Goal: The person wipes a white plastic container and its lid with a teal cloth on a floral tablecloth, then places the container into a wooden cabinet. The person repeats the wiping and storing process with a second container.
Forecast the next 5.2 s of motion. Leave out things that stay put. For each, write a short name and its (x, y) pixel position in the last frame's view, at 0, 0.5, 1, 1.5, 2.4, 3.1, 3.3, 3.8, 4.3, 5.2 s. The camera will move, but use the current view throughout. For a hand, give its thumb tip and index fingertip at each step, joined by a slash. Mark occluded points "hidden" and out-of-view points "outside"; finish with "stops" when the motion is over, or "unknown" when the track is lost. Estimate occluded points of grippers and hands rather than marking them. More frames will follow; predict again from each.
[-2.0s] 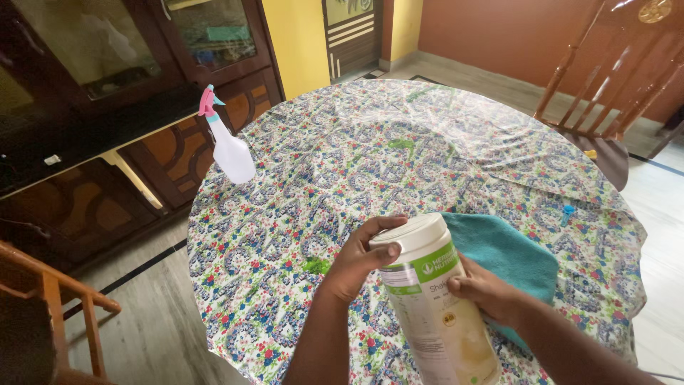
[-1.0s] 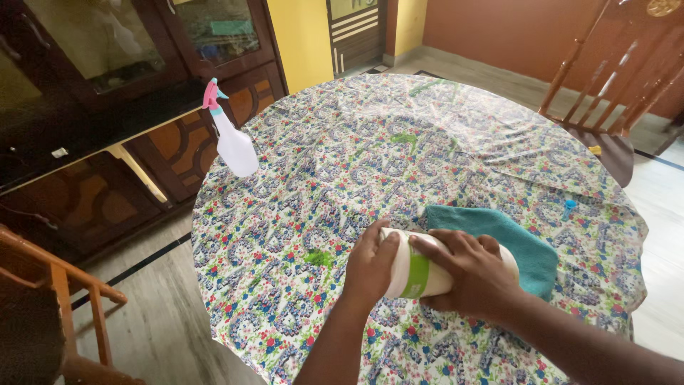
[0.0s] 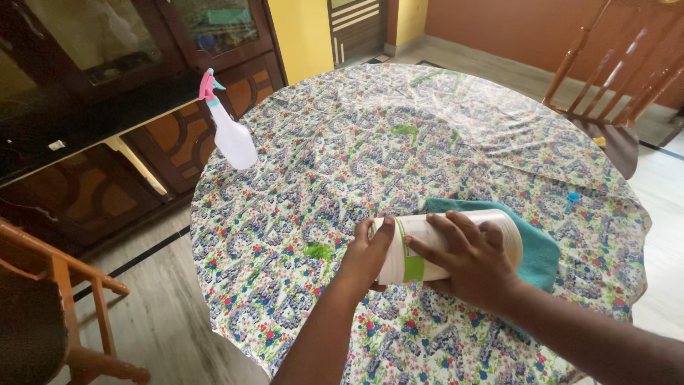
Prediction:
white plastic container with green label: (451, 247) (443, 263) (446, 253) (439, 256) (442, 274) (463, 330) (488, 371) outside outside hidden
white round screw lid: (387, 250) (381, 264) (359, 260) (381, 260) (417, 216) (426, 269) (451, 285) (662, 325) outside hidden
left hand: (390, 223)/(371, 220) (395, 270)/(383, 220) (349, 224)/(355, 231) (381, 235)/(369, 229) (337, 231)/(318, 217) (424, 285)/(393, 251) (417, 295)/(421, 241) (677, 336)/(621, 266) outside unknown
right hand: (424, 286)/(409, 240) (422, 306)/(412, 239) (421, 295)/(414, 241) (419, 300)/(408, 242) (444, 282)/(452, 213) (461, 333)/(467, 267) (518, 336)/(477, 288) outside unknown

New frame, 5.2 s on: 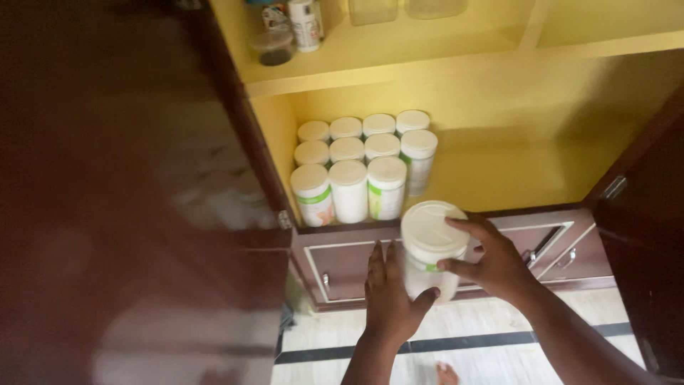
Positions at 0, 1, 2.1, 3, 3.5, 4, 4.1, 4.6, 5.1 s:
white plastic container with green label: (432, 260) (427, 195) (441, 193) (441, 193) (441, 193) (441, 193) (441, 193) (441, 193) hidden
white round screw lid: (435, 227) (428, 181) (446, 170) (446, 170) (446, 170) (446, 170) (446, 170) hidden hidden
brown wooden left cabinet door: (134, 203) (134, 203) (134, 203) (134, 203) (90, 92) (273, 68) (304, 51) outside outside
brown wooden right cabinet door: (650, 241) (650, 241) (650, 241) (650, 241) outside outside outside outside outside
left hand: (435, 294)/(390, 243) (422, 216)/(400, 192) (451, 231)/(423, 173) (172, 234)/outside (112, 268)/(87, 281) (408, 187)/(330, 153) (440, 184)/(373, 146) (549, 164)/(570, 77) (586, 93)/(595, 15)
right hand: (444, 269)/(449, 222) (429, 209)/(440, 180) (500, 202)/(535, 149) outside outside outside outside outside outside

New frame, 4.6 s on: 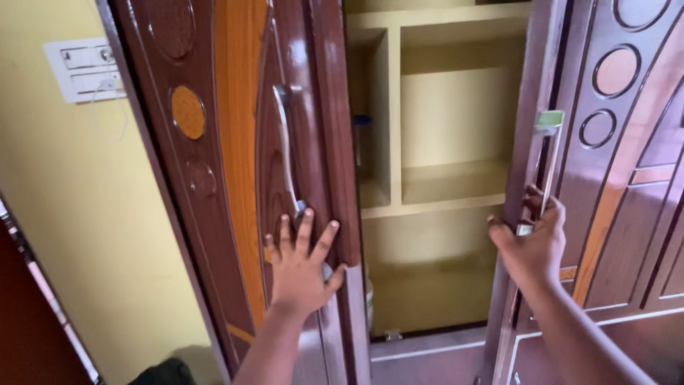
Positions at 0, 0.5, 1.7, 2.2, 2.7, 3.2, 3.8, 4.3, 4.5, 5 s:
brown wooden left cabinet door: (251, 182) (261, 167) (285, 171) (273, 164) (287, 165) (287, 169) (300, 189) (290, 177) (284, 183) (284, 183)
brown wooden right cabinet door: (529, 187) (518, 179) (492, 186) (482, 165) (499, 148) (492, 150) (473, 183) (494, 167) (491, 173) (491, 173)
left hand: (340, 268)/(336, 222) (375, 230)/(360, 193) (374, 227)/(364, 193) (368, 187)/(337, 157) (371, 181)/(356, 145) (378, 195)/(354, 157) (376, 194)/(350, 165) (379, 193)/(351, 162) (368, 214)/(346, 171) (367, 215)/(339, 171)
right hand: (495, 222)/(538, 200) (468, 216)/(512, 189) (454, 205)/(496, 180) (427, 198)/(436, 200) (417, 189)/(427, 191) (415, 189)/(424, 190) (417, 183)/(426, 183) (412, 188)/(423, 177) (413, 201)/(422, 178) (431, 195)/(429, 179)

